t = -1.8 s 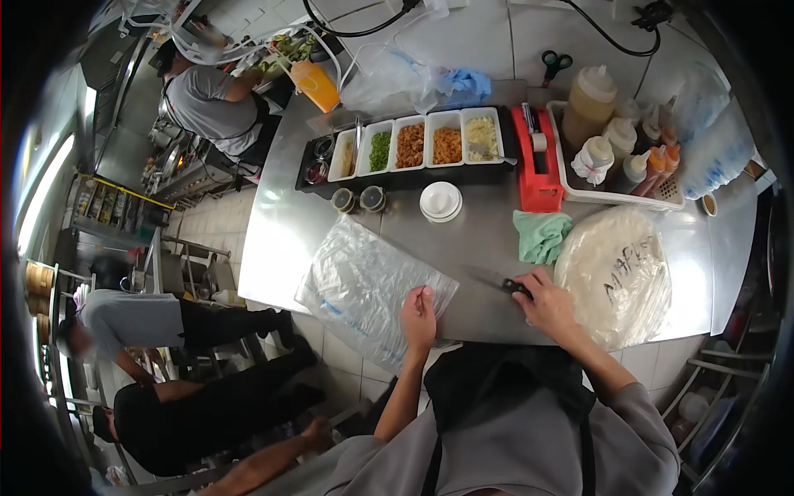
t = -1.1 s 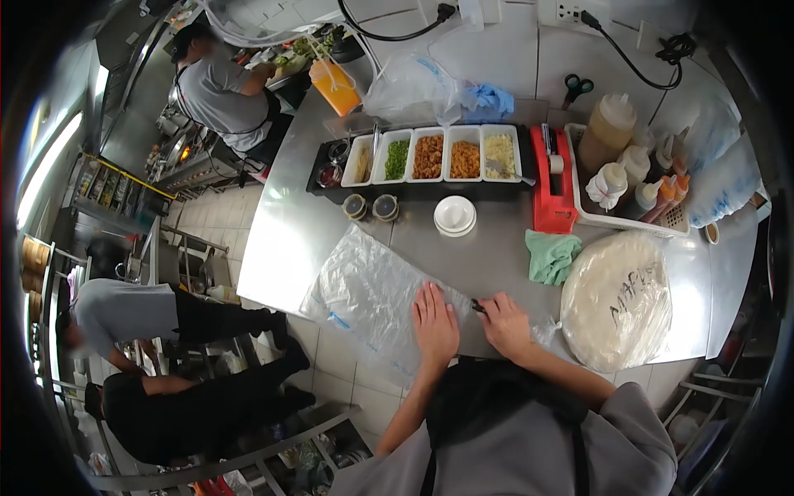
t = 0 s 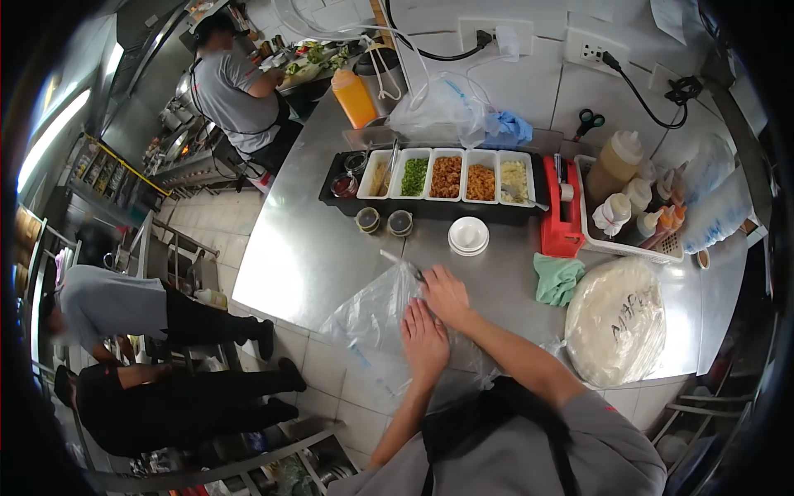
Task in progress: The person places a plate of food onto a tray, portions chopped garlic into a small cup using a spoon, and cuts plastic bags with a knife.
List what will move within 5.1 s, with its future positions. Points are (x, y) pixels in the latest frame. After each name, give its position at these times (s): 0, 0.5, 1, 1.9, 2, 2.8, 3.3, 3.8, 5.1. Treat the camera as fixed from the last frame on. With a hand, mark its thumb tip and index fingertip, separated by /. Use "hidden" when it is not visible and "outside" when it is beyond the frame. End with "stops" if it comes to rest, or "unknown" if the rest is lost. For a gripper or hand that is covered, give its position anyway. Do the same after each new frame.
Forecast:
black-handled knife: (411, 269) (402, 268) (493, 288) (496, 328) (495, 329) (463, 315) (464, 308) (474, 312) (403, 260)
clear plastic bag with blue print: (391, 332) (397, 331) (384, 302) (389, 308) (389, 309) (382, 314) (383, 315) (384, 314) (390, 323)
left hand: (438, 321)/(419, 301) (411, 323)/(398, 299) (426, 292)/(422, 273) (458, 321)/(453, 308) (457, 317)/(444, 296) (446, 312)/(426, 292) (445, 310)/(424, 289) (444, 312)/(424, 291) (443, 313)/(431, 289)
right hand: (423, 286)/(426, 277) (420, 280)/(423, 269) (506, 306)/(509, 293) (512, 343)/(515, 331) (509, 345)/(512, 333) (478, 331)/(480, 321) (471, 320)/(474, 309) (490, 328)/(491, 314) (422, 276)/(422, 265)

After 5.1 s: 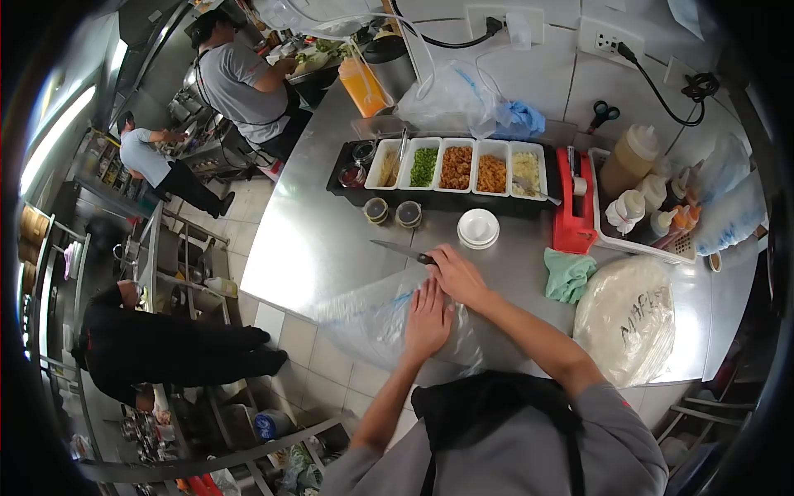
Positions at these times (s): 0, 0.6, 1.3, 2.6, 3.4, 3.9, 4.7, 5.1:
black-handled knife: (411, 253) (463, 272) (522, 328) (478, 305) (505, 337) (477, 314) (453, 295) (424, 272)
clear plastic bag with blue print: (397, 316) (389, 295) (387, 295) (381, 302) (386, 301) (385, 300) (379, 298) (387, 305)
left hand: (450, 307)/(439, 283) (408, 248)/(399, 226) (452, 330)/(451, 328) (464, 325)/(459, 322) (461, 322)/(455, 321) (463, 321)/(441, 298) (453, 312)/(431, 292) (412, 283)/(389, 268)
right hand: (430, 269)/(430, 258) (473, 294)/(471, 287) (533, 339)/(536, 327) (477, 319)/(484, 325) (516, 350)/(523, 341) (487, 325)/(492, 312) (460, 308)/(463, 294) (433, 287)/(437, 276)

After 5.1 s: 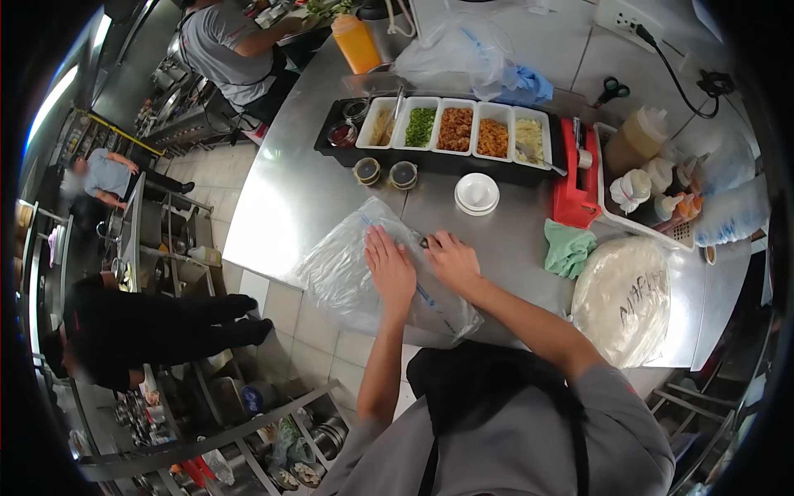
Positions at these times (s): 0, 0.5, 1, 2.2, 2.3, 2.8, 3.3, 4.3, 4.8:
black-handled knife: (419, 238) (368, 198) (394, 256) (530, 267) stops
clear plastic bag with blue print: (378, 273) (378, 273) (380, 282) (412, 267) (405, 271) (364, 257) (381, 268) (387, 286) (362, 294)
crumpled clear plastic bag: (457, 55) (457, 55) (457, 55) (445, 43) (420, 59) (414, 265) (439, 276) (444, 288) (449, 313)
crumpled clear plastic bag: hidden hidden hidden hidden hidden (444, 70) (416, 70) (420, 166) (418, 234)
left hand: (405, 250)/(381, 233) (406, 249)/(383, 231) (370, 302)/(330, 286) (385, 287)/(388, 282) (382, 292)/(387, 288) (363, 295)/(372, 277) (385, 300)/(378, 290) (382, 305)/(374, 294) (380, 314)/(369, 303)
right hand: (427, 254)/(432, 243) (373, 213)/(378, 198) (403, 280)/(413, 268) (450, 62)/(448, 46) (440, 97)/(437, 79) (389, 321)/(389, 307) (426, 82)/(435, 57) (469, 75)/(451, 106) (485, 147)/(463, 167)

